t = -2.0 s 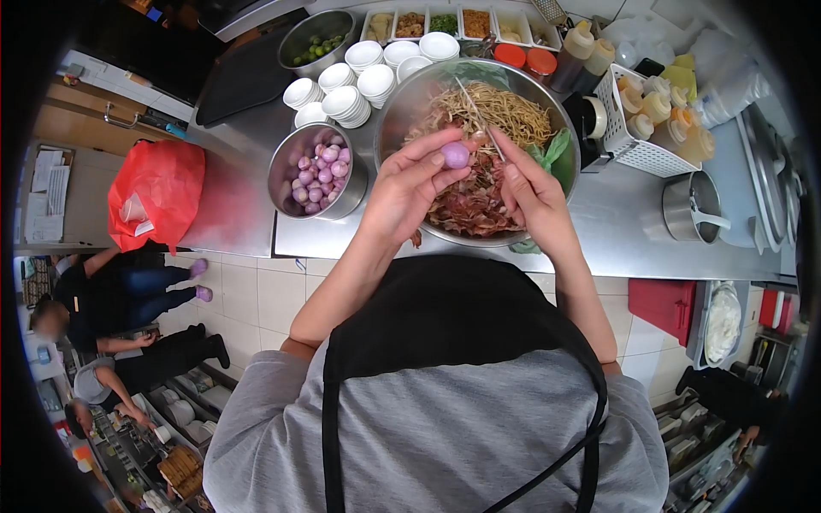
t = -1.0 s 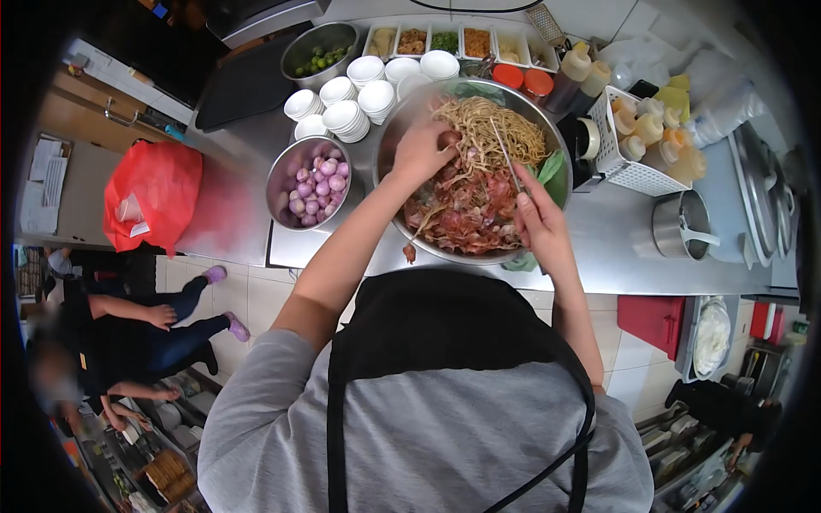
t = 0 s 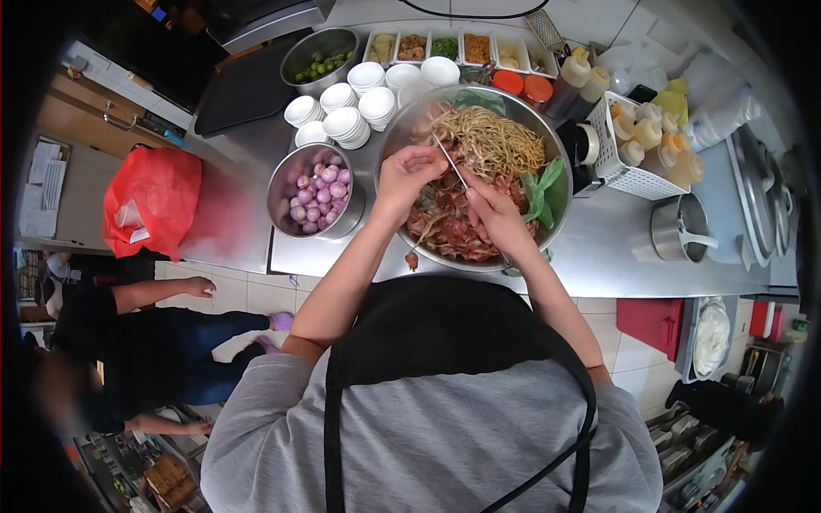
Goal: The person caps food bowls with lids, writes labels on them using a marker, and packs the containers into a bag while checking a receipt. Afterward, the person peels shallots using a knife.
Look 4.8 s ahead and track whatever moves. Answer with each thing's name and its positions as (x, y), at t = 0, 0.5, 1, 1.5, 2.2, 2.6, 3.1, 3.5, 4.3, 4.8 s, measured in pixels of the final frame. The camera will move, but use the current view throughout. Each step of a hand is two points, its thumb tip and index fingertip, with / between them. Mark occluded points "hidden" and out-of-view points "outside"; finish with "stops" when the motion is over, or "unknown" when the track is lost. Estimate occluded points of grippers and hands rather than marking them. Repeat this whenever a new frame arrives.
small kitchen knife: (463, 181) (515, 160) (482, 198) (470, 203) (462, 196) (476, 196) (517, 170) (477, 196) (478, 197) (483, 190)
round reddish-purple shallot: (434, 160) (450, 168) (455, 174) (447, 176) (444, 181) (448, 177) (444, 172) (449, 172) (450, 182) (447, 180)
left hand: (443, 166)/(439, 153) (435, 171)/(445, 147) (443, 176)/(455, 154) (448, 188)/(451, 162) (460, 194)/(455, 166) (447, 181)/(448, 160) (433, 170)/(443, 149) (436, 175)/(447, 156) (441, 187)/(450, 160) (441, 182)/(448, 159)
right hand: (471, 194)/(462, 172) (516, 164)/(515, 142) (492, 215)/(486, 177) (477, 219)/(473, 180) (469, 211)/(462, 187) (486, 204)/(467, 182) (520, 180)/(521, 158) (485, 207)/(477, 169) (487, 206)/(476, 170) (491, 204)/(481, 168)

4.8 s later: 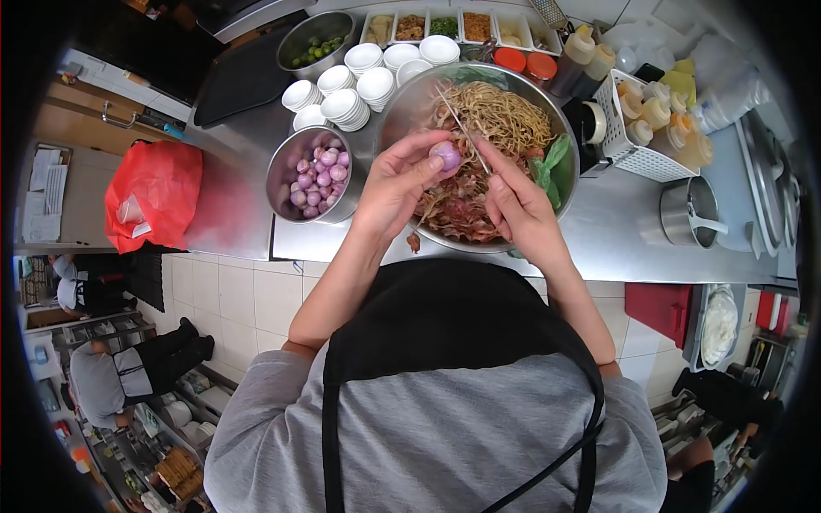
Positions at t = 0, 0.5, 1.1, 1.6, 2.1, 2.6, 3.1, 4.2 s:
small kitchen knife: (484, 165) (481, 166) (481, 165) (481, 170) (474, 172) (480, 163) (495, 147) (461, 178)
right hand: (493, 180)/(481, 143) (492, 180)/(488, 139) (491, 180)/(479, 145) (490, 181)/(479, 144) (486, 181)/(474, 143) (490, 174)/(483, 139) (499, 164)/(489, 133) (472, 193)/(461, 152)

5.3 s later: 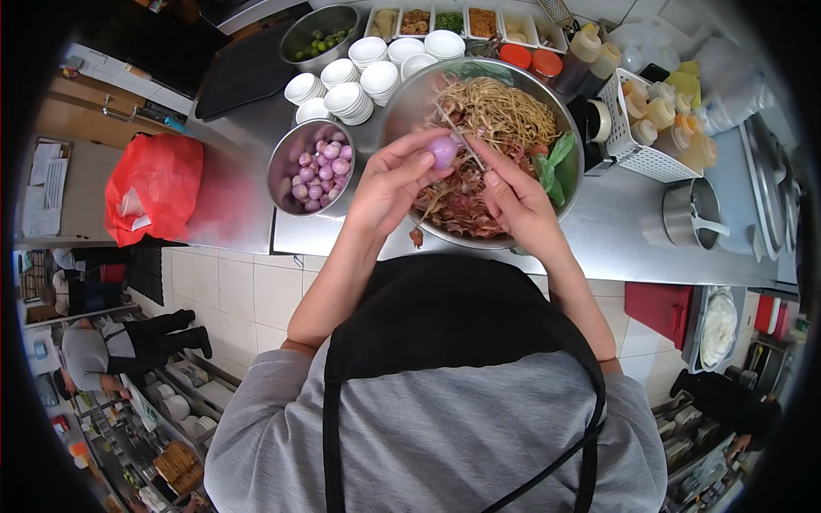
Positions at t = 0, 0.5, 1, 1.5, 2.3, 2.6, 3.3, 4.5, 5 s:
small kitchen knife: (480, 164) (536, 141) (521, 151) (467, 155) (479, 137) (457, 173) (458, 184) (462, 175) (496, 155)
small reddish shallot: hidden hidden (438, 84) (428, 124) (427, 139) (431, 155) (437, 161) stops
left hand: (428, 152)/(442, 130) (296, 148)/(287, 128) (435, 106)/(434, 89) (434, 125)/(422, 116) (421, 146)/(424, 121) (425, 163)/(425, 138) (429, 172)/(435, 144) (440, 171)/(432, 133) (424, 163)/(433, 135)
right hand: (488, 179)/(473, 145) (540, 161)/(533, 128) (530, 168)/(524, 136) (474, 166)/(463, 145) (486, 152)/(479, 119) (467, 189)/(458, 146) (469, 208)/(457, 159) (472, 190)/(458, 160) (506, 176)/(497, 150)

